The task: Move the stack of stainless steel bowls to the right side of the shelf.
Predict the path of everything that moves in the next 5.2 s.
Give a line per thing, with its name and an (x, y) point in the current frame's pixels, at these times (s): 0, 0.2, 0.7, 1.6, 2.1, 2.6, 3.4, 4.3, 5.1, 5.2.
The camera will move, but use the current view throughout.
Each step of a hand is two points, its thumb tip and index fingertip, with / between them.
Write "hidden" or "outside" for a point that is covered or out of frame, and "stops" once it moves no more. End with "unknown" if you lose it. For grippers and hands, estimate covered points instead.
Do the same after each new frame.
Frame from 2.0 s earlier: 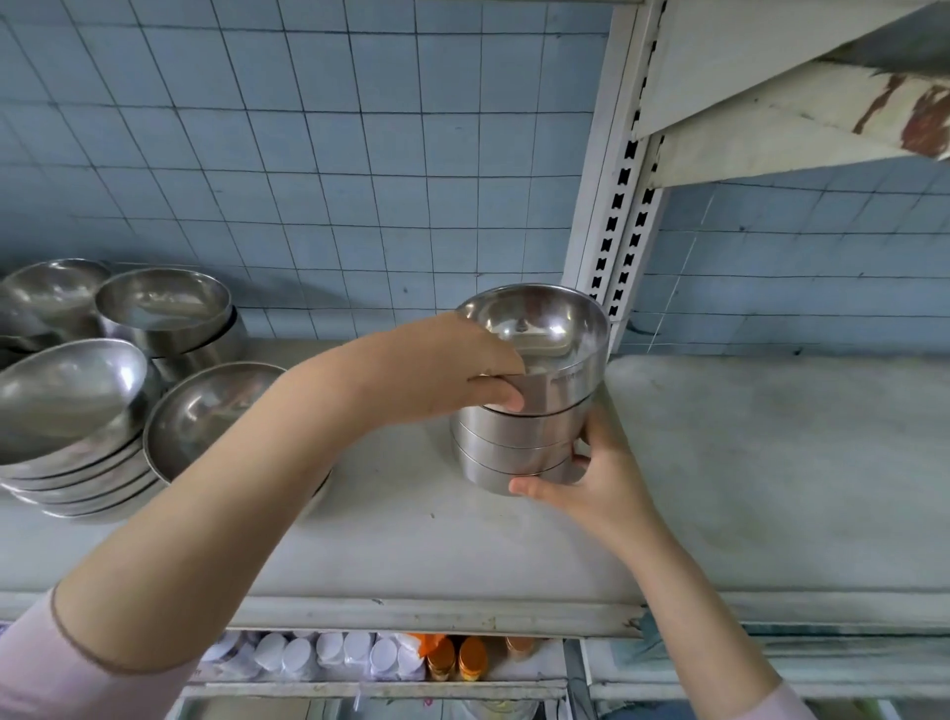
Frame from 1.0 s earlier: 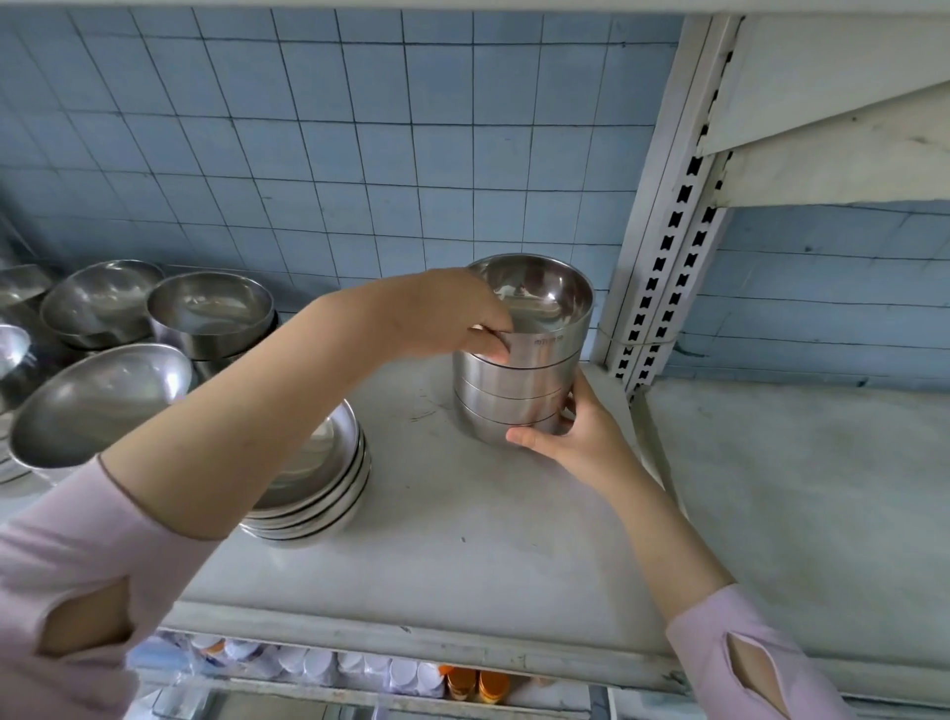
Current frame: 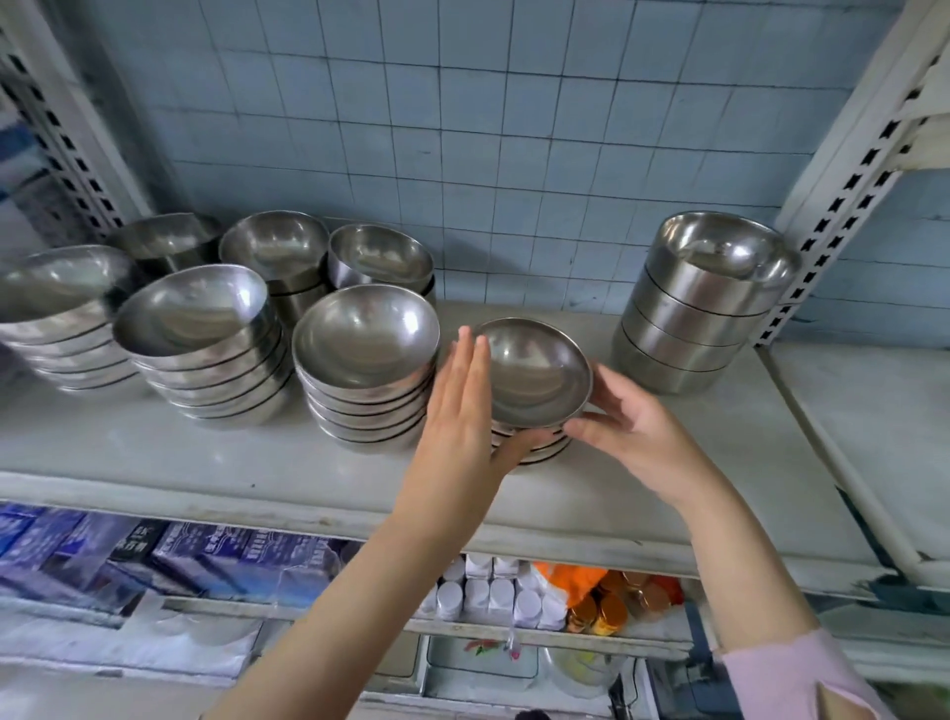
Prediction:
deep steel bowl: (380, 258) (380, 258) (380, 258) (380, 259) (428, 177) (619, 126) (829, 138) (806, 226) (806, 226) (792, 225)
deep steel bowl: (420, 294) (420, 294) (420, 294) (369, 302) (424, 243) (601, 228) (658, 229) (758, 365) (696, 444) (696, 444)
left hand: (545, 425)/(484, 339) (546, 432)/(486, 344) (469, 329)/(431, 238) (364, 235)/(356, 257) (388, 215)/(366, 148) (618, 216)/(570, 115) (726, 253)/(602, 145) (889, 445)/(710, 266) (787, 298)/(706, 211) (781, 289)/(710, 207)
right hand: (563, 430)/(560, 364) (564, 430)/(563, 358) (523, 274)/(514, 256) (402, 271)/(401, 289) (461, 217)/(450, 231) (676, 129)/(638, 185) (845, 193)/(811, 152) (899, 411)/(833, 337) (837, 273)/(849, 220) (820, 262)/(833, 212)

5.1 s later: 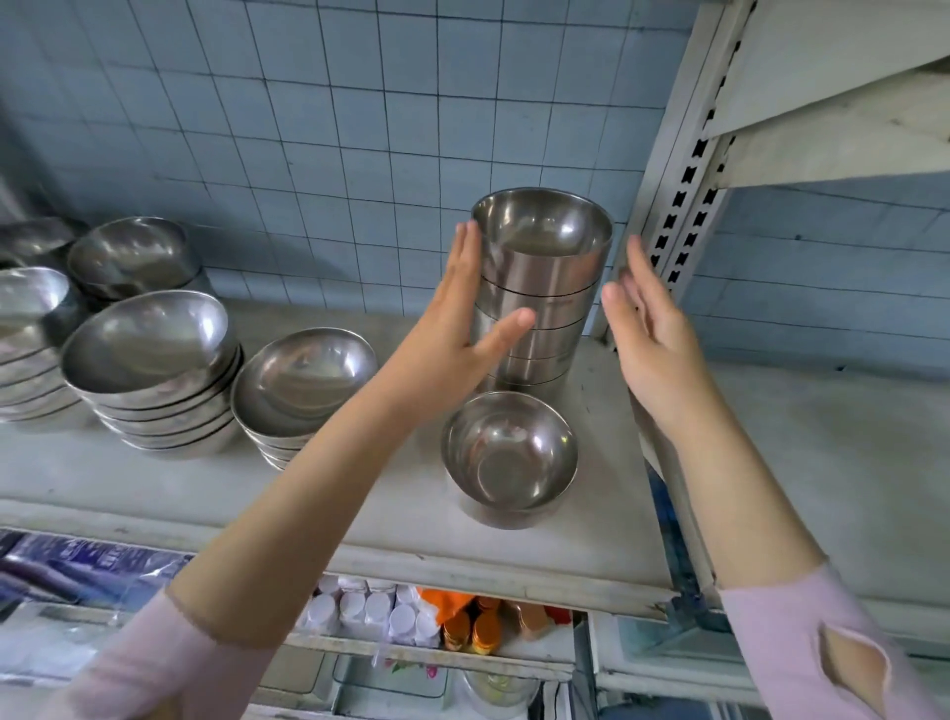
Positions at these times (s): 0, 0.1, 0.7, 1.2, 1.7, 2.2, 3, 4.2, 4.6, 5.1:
deep steel bowl: (132, 257) (132, 257) (132, 257) (132, 257) (132, 257) (131, 252) (107, 217) (175, 273) (449, 362) (512, 429)
deep steel bowl: (148, 297) (148, 297) (148, 297) (148, 297) (148, 297) (141, 288) (76, 261) outside (177, 506) (173, 393)
left hand: (531, 311)/(470, 224) (540, 303)/(484, 221) (394, 283)/(372, 186) (33, 217)/(40, 187) (85, 226)/(86, 231) (103, 232)/(103, 251) (61, 214)/(53, 179) (121, 406)/(99, 226) (280, 584)/(241, 326) (244, 467)/(195, 321)
right hand: (601, 288)/(628, 237) (586, 277)/(616, 228) (479, 255)/(482, 211) (162, 228)/(206, 220) (149, 234)/(205, 255) (159, 243)/(183, 269) (148, 218)/(168, 225) (66, 347)/(275, 224) (387, 486)/(500, 330) (459, 477)/(564, 391)

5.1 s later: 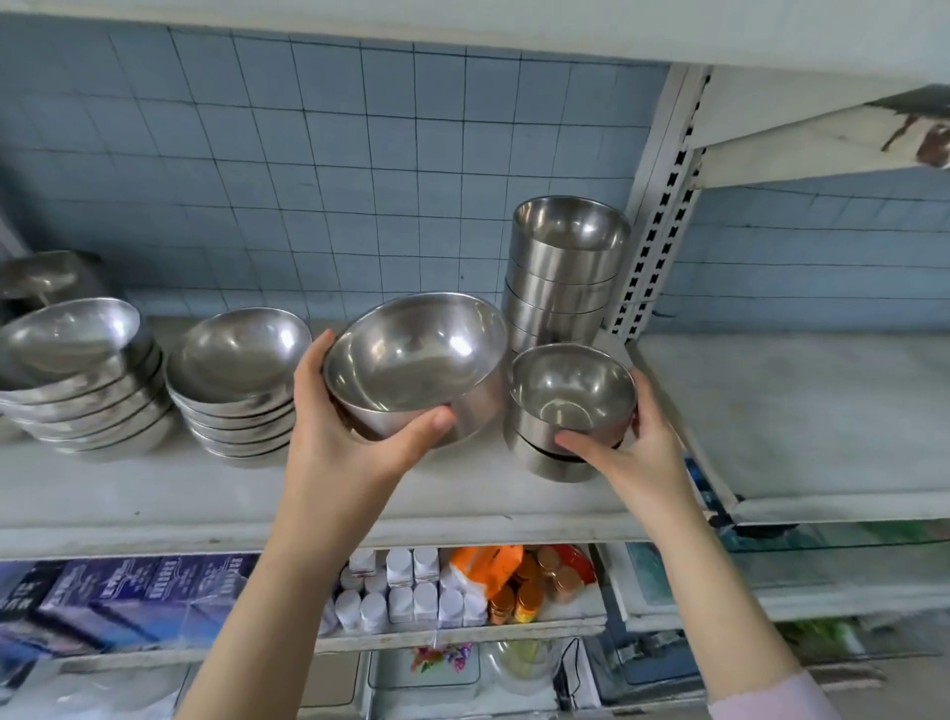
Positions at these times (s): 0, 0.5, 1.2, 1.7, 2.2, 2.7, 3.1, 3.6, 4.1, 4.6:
deep steel bowl: (572, 398) (566, 440) stops
deep steel bowl: (417, 367) (586, 362) (597, 384) (576, 389) stops
deep steel bowl: (47, 276) (47, 276) (47, 276) (47, 276) (47, 276) (71, 281) (76, 270) (29, 180) (185, 289) (570, 353)
deep steel bowl: hidden hidden hidden hidden hidden (78, 299) (67, 298) (3, 244) (110, 412) (446, 467)
left hand: (448, 426)/(338, 325) (613, 416)/(521, 316) (624, 432)/(509, 314) (272, 288)/(269, 245) outside outside outside/(4, 277) outside (123, 433)/(47, 272) (488, 536)/(395, 372)
right hand: (551, 437)/(614, 360) (566, 459)/(606, 385) (584, 461)/(620, 385) (366, 309)/(401, 253) (3, 227)/(92, 242) (56, 262)/(102, 297) (67, 242)/(100, 271) (44, 160)/(76, 188) (116, 312)/(243, 330) (607, 446)/(614, 330)

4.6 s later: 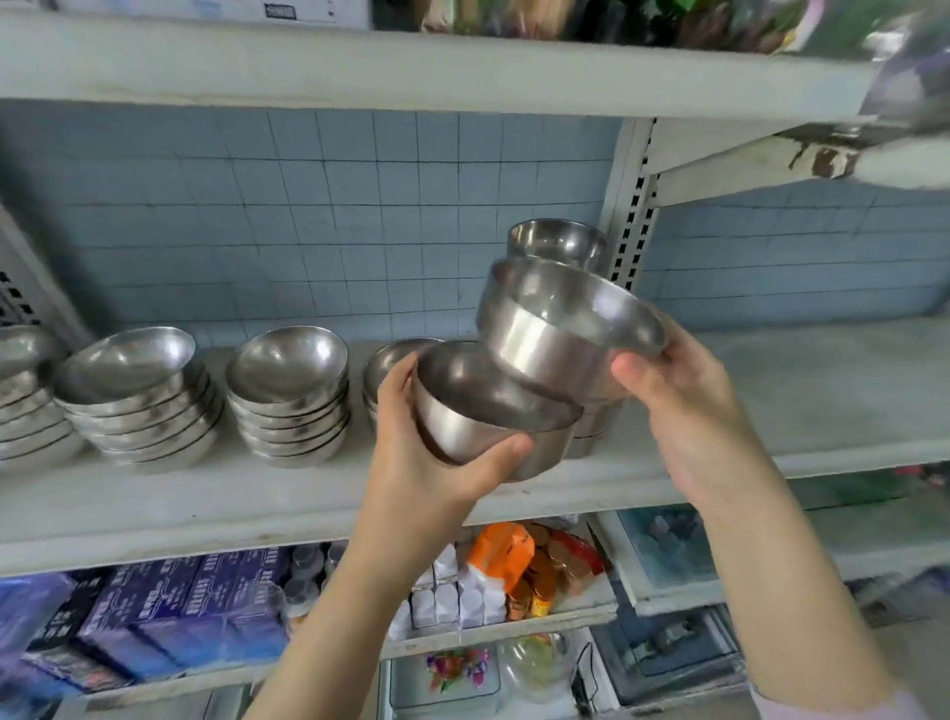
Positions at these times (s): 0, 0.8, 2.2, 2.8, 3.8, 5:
deep steel bowl: (557, 444) (557, 444) (570, 445) (598, 469) (812, 429) (738, 379)
deep steel bowl: (562, 422) (562, 422) (573, 420) (607, 444) (824, 407) (742, 358)
deep steel bowl: (576, 365) (576, 365) (586, 387) (620, 414) (858, 378) (759, 333)
deep steel bowl: (572, 327) (597, 339) (590, 366) (629, 394) (869, 351) (767, 307)
deep steel bowl: (493, 408) (547, 269) (597, 303) (644, 326) (886, 293) (781, 261)
left hand: (531, 448)/(445, 346) (547, 299)/(469, 249) (546, 329)/(548, 347) (589, 340)/(591, 352) (841, 308)/(810, 336) (755, 377)/(708, 333)
right hand: (610, 368)/(603, 308) (590, 374)/(620, 305) (656, 313)/(605, 333) (704, 355)/(659, 364) (925, 308)/(847, 329) (798, 308)/(779, 263)

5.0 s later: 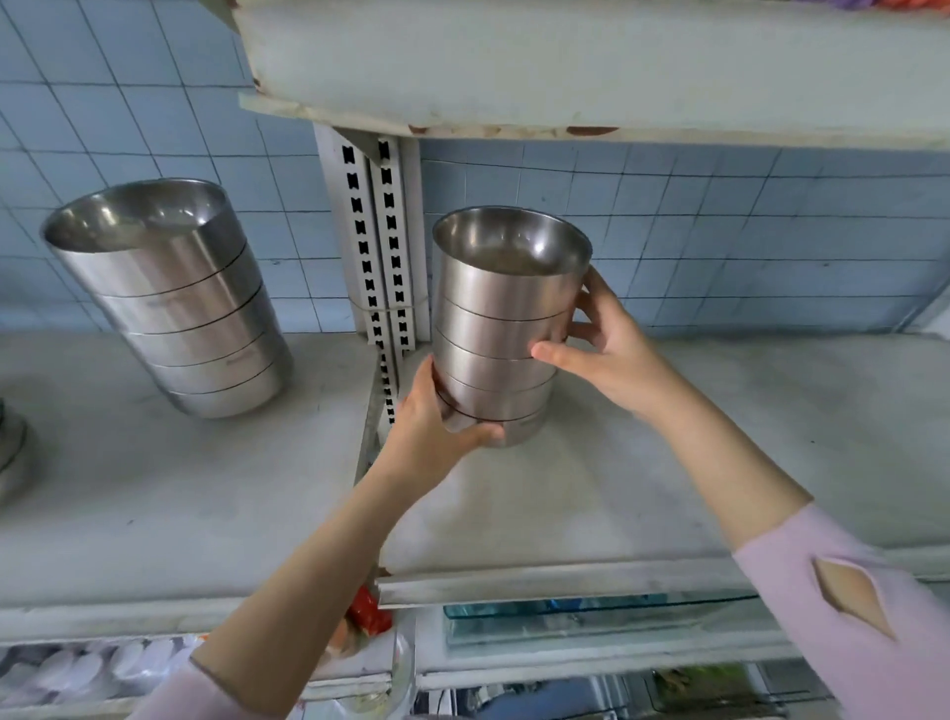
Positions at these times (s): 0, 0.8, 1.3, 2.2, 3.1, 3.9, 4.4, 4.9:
stack of four deep steel bowls: (200, 344) (200, 344) (200, 344) (200, 344) (213, 378) (570, 487) (639, 413) (642, 355)
deep steel bowl: (145, 238) (145, 238) (145, 238) (145, 238) (141, 256) (603, 345) (689, 304) (680, 251)
deep steel bowl: (497, 429) (502, 370) (499, 370) (492, 365) stops
deep steel bowl: (496, 402) (495, 342) stops
deep steel bowl: (499, 371) (496, 314) stops
deep steel bowl: (503, 334) (496, 280) stops
deep steel bowl: (512, 263) (499, 222) stops
left hand: (501, 433)/(460, 359) (499, 367)/(469, 328) (498, 366)/(459, 313) (180, 432)/(90, 387) (193, 424)/(164, 345) (597, 560)/(509, 425) (673, 483)/(564, 389) (640, 426)/(570, 337)
right hand: (525, 343)/(559, 262) (518, 296)/(546, 219) (510, 302)/(549, 228) (262, 372)/(272, 324) (157, 295)/(237, 277) (673, 434)/(657, 357) (679, 420)/(702, 341) (686, 344)/(678, 293)

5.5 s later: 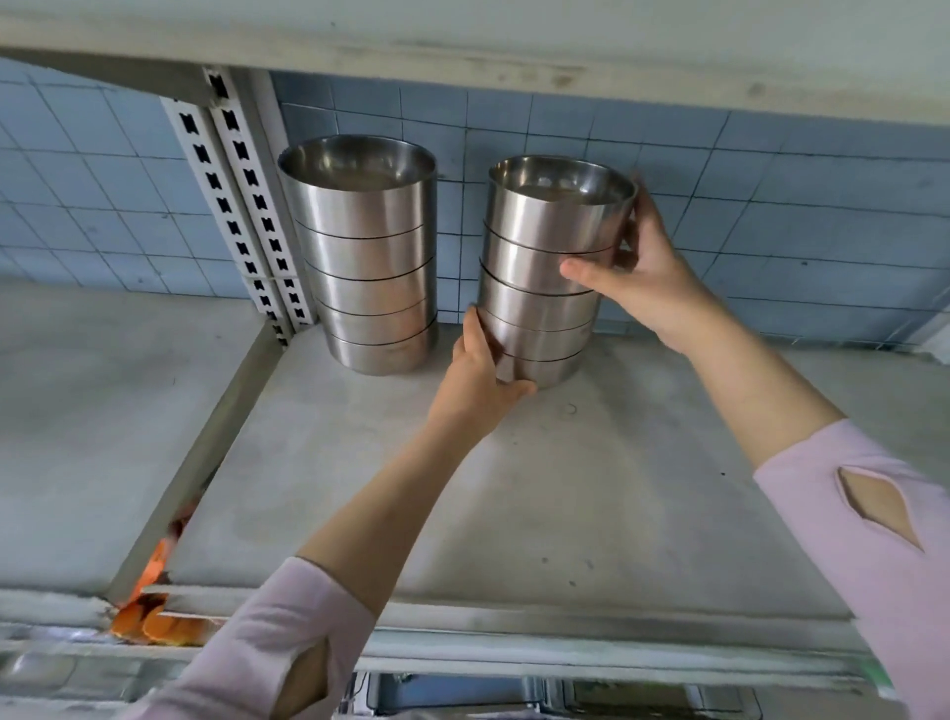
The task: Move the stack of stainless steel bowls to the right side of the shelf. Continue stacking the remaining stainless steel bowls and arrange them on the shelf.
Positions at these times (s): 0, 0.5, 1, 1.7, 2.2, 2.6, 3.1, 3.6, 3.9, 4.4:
deep steel bowl: (560, 203) (562, 200) (559, 204) (570, 202) (548, 225) hidden hidden hidden hidden hidden
left hand: (533, 389)/(473, 306) (537, 383)/(483, 297) (489, 403)/(457, 346) (483, 446)/(472, 401) (115, 642)/(102, 565) outside unknown
right hand: (560, 267)/(608, 182) (548, 263)/(621, 182) (563, 295)/(648, 241) (545, 243)/(641, 177) (338, 538)/(342, 477) outside outside outside outside outside

